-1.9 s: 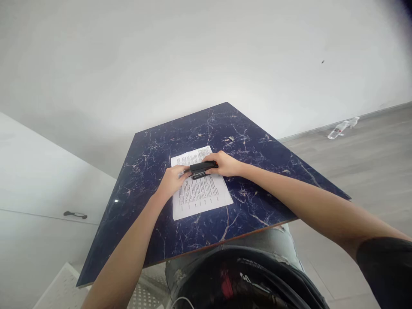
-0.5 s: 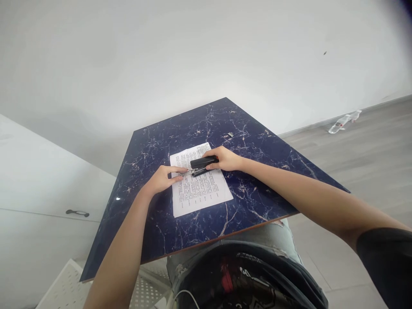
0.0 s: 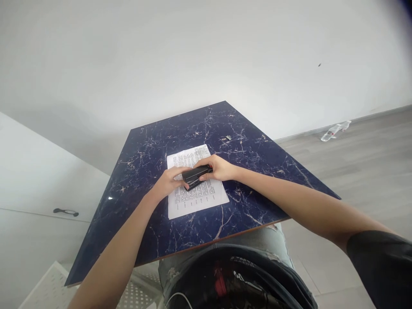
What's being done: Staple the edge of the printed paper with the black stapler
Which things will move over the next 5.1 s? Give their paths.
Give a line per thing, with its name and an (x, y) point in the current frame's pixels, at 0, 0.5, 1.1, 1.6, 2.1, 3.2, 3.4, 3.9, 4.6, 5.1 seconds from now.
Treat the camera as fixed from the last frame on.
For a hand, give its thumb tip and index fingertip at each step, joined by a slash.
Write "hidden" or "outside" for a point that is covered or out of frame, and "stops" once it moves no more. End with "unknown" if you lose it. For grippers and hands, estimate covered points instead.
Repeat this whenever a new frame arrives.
black stapler: (197, 176) (222, 144) (222, 144) (222, 144) (222, 146) (217, 158) (213, 158) (211, 159) (209, 161) (215, 153)
printed paper sheets: (196, 181) (194, 180) (191, 178) (194, 179) (189, 173) stops
left hand: (189, 182)/(191, 171) (172, 166)/(167, 167) (169, 164)/(168, 162) (178, 165)/(179, 160) (174, 165)/(176, 155) (175, 165)/(178, 156) (176, 165)/(179, 156) stops
right hand: (200, 180)/(193, 173) (221, 148)/(221, 144) (222, 147)/(221, 141) (222, 147)/(220, 141) (222, 150)/(218, 144) (216, 164)/(212, 161) (212, 165)/(210, 161) (208, 165)/(206, 160) (203, 161)/(200, 159) (208, 153)/(208, 155)

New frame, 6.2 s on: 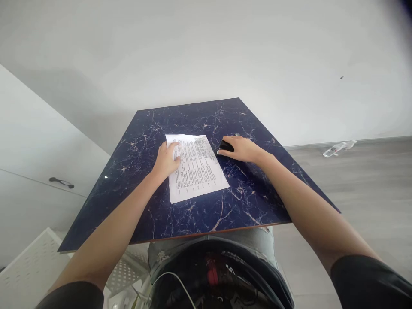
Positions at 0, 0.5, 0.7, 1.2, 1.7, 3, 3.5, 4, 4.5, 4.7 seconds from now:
black stapler: (229, 148) (201, 162) (189, 166) (200, 172) (240, 181) (152, 188) (183, 186) (203, 173) (203, 173) (198, 164)
printed paper sheets: (194, 167) (191, 169) (191, 170) (199, 169) (235, 175) (151, 186) (179, 181) (199, 170) (200, 171) (197, 165)
left hand: (178, 157)/(178, 144) (184, 158)/(189, 152) (178, 154)/(185, 151) (169, 151)/(174, 149) (171, 151)/(175, 150) (63, 159)/(71, 166) (79, 147)/(88, 160) (177, 150)/(180, 149) (180, 156)/(180, 149) (177, 152)/(179, 148)
right hand: (221, 151)/(224, 149) (200, 160)/(202, 158) (186, 167)/(190, 165) (206, 172)/(198, 163) (248, 168)/(237, 164) (140, 158)/(141, 147) (173, 169)/(165, 161) (191, 156)/(184, 152) (191, 176)/(198, 170) (191, 167)/(194, 165)

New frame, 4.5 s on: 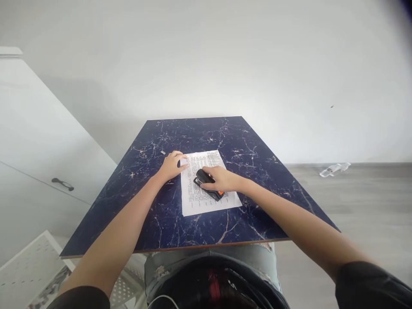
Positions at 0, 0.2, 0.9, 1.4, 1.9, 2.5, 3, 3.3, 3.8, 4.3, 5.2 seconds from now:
black stapler: (209, 184) (204, 174) (215, 152) (212, 159) (212, 159) (203, 167) (206, 166) (205, 166) (205, 166) (205, 166) (201, 160)
left hand: (187, 165)/(188, 159) (184, 162)/(186, 158) (191, 169)/(193, 158) (193, 174)/(196, 160) (193, 174)/(196, 161) (193, 179)/(196, 162) (193, 176)/(193, 169) (191, 176)/(192, 169) (191, 176)/(192, 170) (191, 176)/(192, 169) (192, 162)/(190, 157)
right hand: (200, 185)/(207, 181) (200, 176)/(203, 175) (219, 151)/(212, 142) (212, 157)/(206, 149) (213, 162)/(206, 151) (204, 168)/(199, 157) (218, 163)/(211, 162) (218, 163)/(212, 162) (218, 164)/(212, 161) (214, 163)/(210, 162) (214, 166)/(206, 165)

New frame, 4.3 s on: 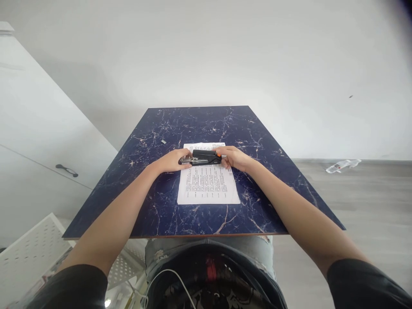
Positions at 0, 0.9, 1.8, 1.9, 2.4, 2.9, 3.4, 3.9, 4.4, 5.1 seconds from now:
black stapler: (206, 157) (203, 151) (214, 145) (212, 149) (201, 165) (201, 166) (201, 166) (201, 166) (200, 165) (205, 159)
strip of staples: (164, 142) (164, 142) hidden hidden hidden hidden (161, 140) (164, 145) (178, 143) (189, 153)
strip of staples: hidden hidden (180, 141) (175, 135) (187, 144) (201, 155) (245, 142) (244, 137) stops
left hand: (191, 166)/(192, 159) (192, 152)/(190, 147) (181, 143)/(182, 141) (178, 139)/(179, 135) (191, 147)/(193, 142) (201, 159)/(200, 154) (157, 146)/(163, 140) (162, 147)/(167, 146) (180, 144)/(181, 143) (194, 158)/(195, 153)
right hand: (215, 153)/(211, 153) (215, 156)/(207, 155) (220, 149)/(218, 145) (215, 154)/(219, 150) (207, 162)/(212, 159) (205, 157)/(202, 155) (250, 143)/(245, 142) (244, 138)/(239, 135) (205, 170)/(197, 162) (211, 163)/(208, 157)

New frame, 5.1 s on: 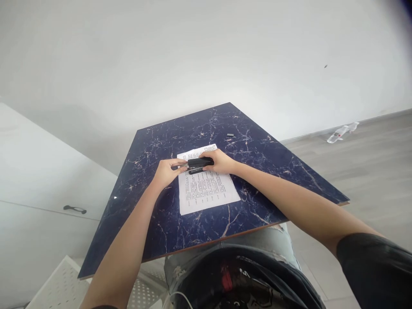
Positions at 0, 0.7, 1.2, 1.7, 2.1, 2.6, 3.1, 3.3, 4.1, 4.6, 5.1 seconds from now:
black stapler: (200, 165) (200, 165) (201, 165) (201, 159) (233, 142) (234, 146) (230, 156) (229, 157) (228, 155) (223, 156) (218, 155)
printed paper sheets: (205, 179) (205, 179) (205, 179) (205, 179) (205, 178) (195, 170) (195, 168) (195, 168) (196, 168) (198, 170) (202, 172)
left hand: (187, 168)/(187, 163) (188, 172)/(190, 168) (183, 172)/(186, 167) (184, 163)/(184, 160) (183, 167)/(177, 166) (173, 157)/(172, 156) (173, 156)/(171, 156) (173, 156)/(171, 156) (174, 156)/(172, 156) (175, 157)/(174, 156) (181, 159)/(179, 159)
right hand: (204, 168)/(200, 163) (205, 168)/(201, 164) (203, 170)/(200, 164) (204, 164)/(201, 156) (233, 147)/(231, 141) (234, 153)/(228, 148) (232, 163)/(222, 158) (230, 164)/(221, 159) (220, 166)/(218, 161) (214, 163)/(218, 160) (206, 150)/(213, 158)

